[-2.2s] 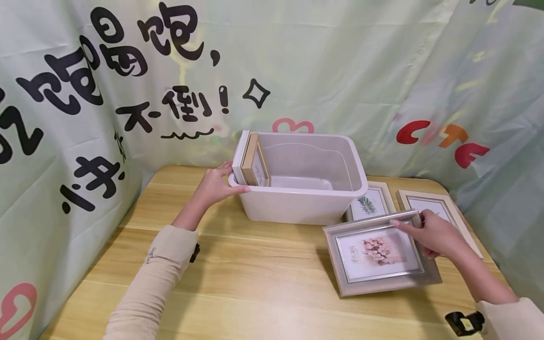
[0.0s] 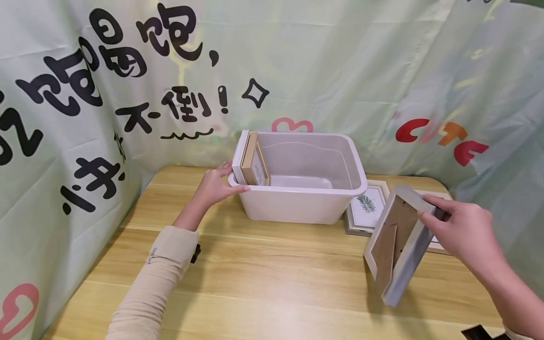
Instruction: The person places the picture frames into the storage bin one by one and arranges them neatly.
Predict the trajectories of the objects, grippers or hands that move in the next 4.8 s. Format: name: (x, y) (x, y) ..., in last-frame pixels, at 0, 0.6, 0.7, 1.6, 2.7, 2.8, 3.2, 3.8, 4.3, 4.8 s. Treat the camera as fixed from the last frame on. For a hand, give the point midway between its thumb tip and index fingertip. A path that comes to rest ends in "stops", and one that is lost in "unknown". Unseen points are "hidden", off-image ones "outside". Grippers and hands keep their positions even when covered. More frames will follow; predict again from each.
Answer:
silver picture frame with pink flower print: (402, 244) (411, 208) (418, 200) (421, 131) (339, 131) (333, 133) (316, 146) (297, 156) (286, 159) (277, 159)
right hand: (432, 204) (449, 177) (455, 170) (477, 97) (368, 115) (360, 119) (335, 135) (309, 148) (290, 154) (273, 160)

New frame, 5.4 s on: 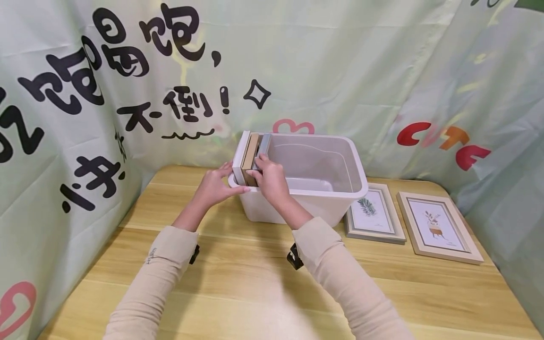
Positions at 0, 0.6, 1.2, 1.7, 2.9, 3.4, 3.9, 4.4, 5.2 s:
right hand: (255, 165) (251, 163) (257, 160) (278, 163) (328, 198) (361, 215) (374, 233) (364, 239) (366, 242)

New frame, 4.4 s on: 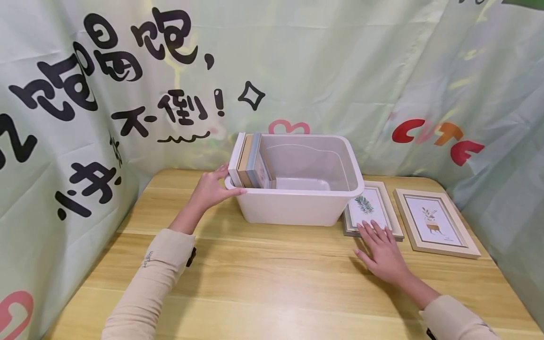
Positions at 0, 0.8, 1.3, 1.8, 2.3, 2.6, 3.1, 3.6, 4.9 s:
gray picture frame with green leaf print: (371, 209) (371, 209) (373, 214) (377, 219) (380, 226) (382, 230) (384, 238) stops
right hand: (362, 237) (363, 240) (368, 246) (375, 254) (379, 261) (382, 267) (386, 277) (389, 279) (357, 229)

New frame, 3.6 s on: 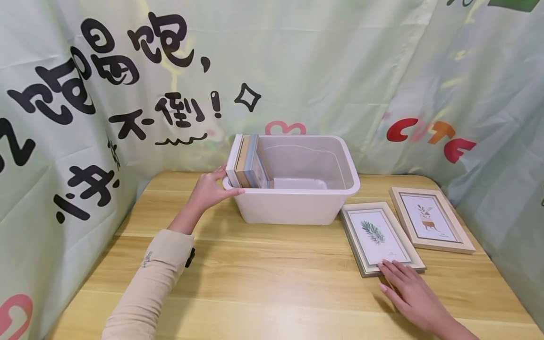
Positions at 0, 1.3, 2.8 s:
right hand: (385, 276) (354, 227) (364, 226)

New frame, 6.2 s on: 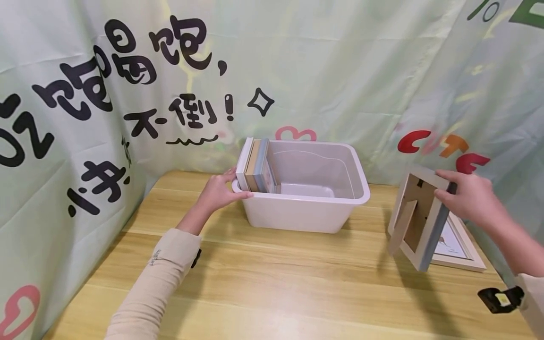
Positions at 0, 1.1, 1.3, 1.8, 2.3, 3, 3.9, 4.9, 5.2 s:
gray picture frame with green leaf print: (420, 218) (429, 153) (428, 142) (420, 123) (373, 113) (331, 153) (305, 166) (283, 167) (277, 165)
right hand: (443, 181) (464, 151) (467, 144) (464, 122) (411, 112) (353, 146) (318, 162) (284, 167) (273, 169)

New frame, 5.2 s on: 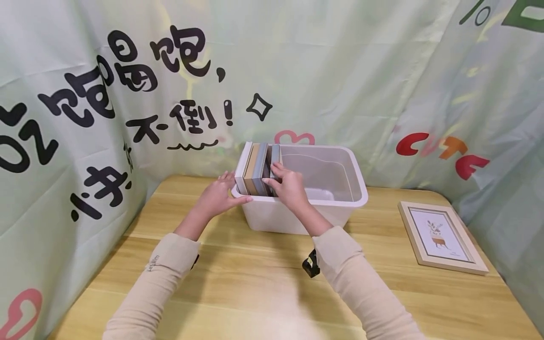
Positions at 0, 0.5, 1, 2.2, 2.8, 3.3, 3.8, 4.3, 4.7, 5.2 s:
right hand: (271, 172) (262, 175) (263, 177) (308, 182) (328, 190) (356, 189) (382, 190) (400, 197) (404, 199) (409, 207)

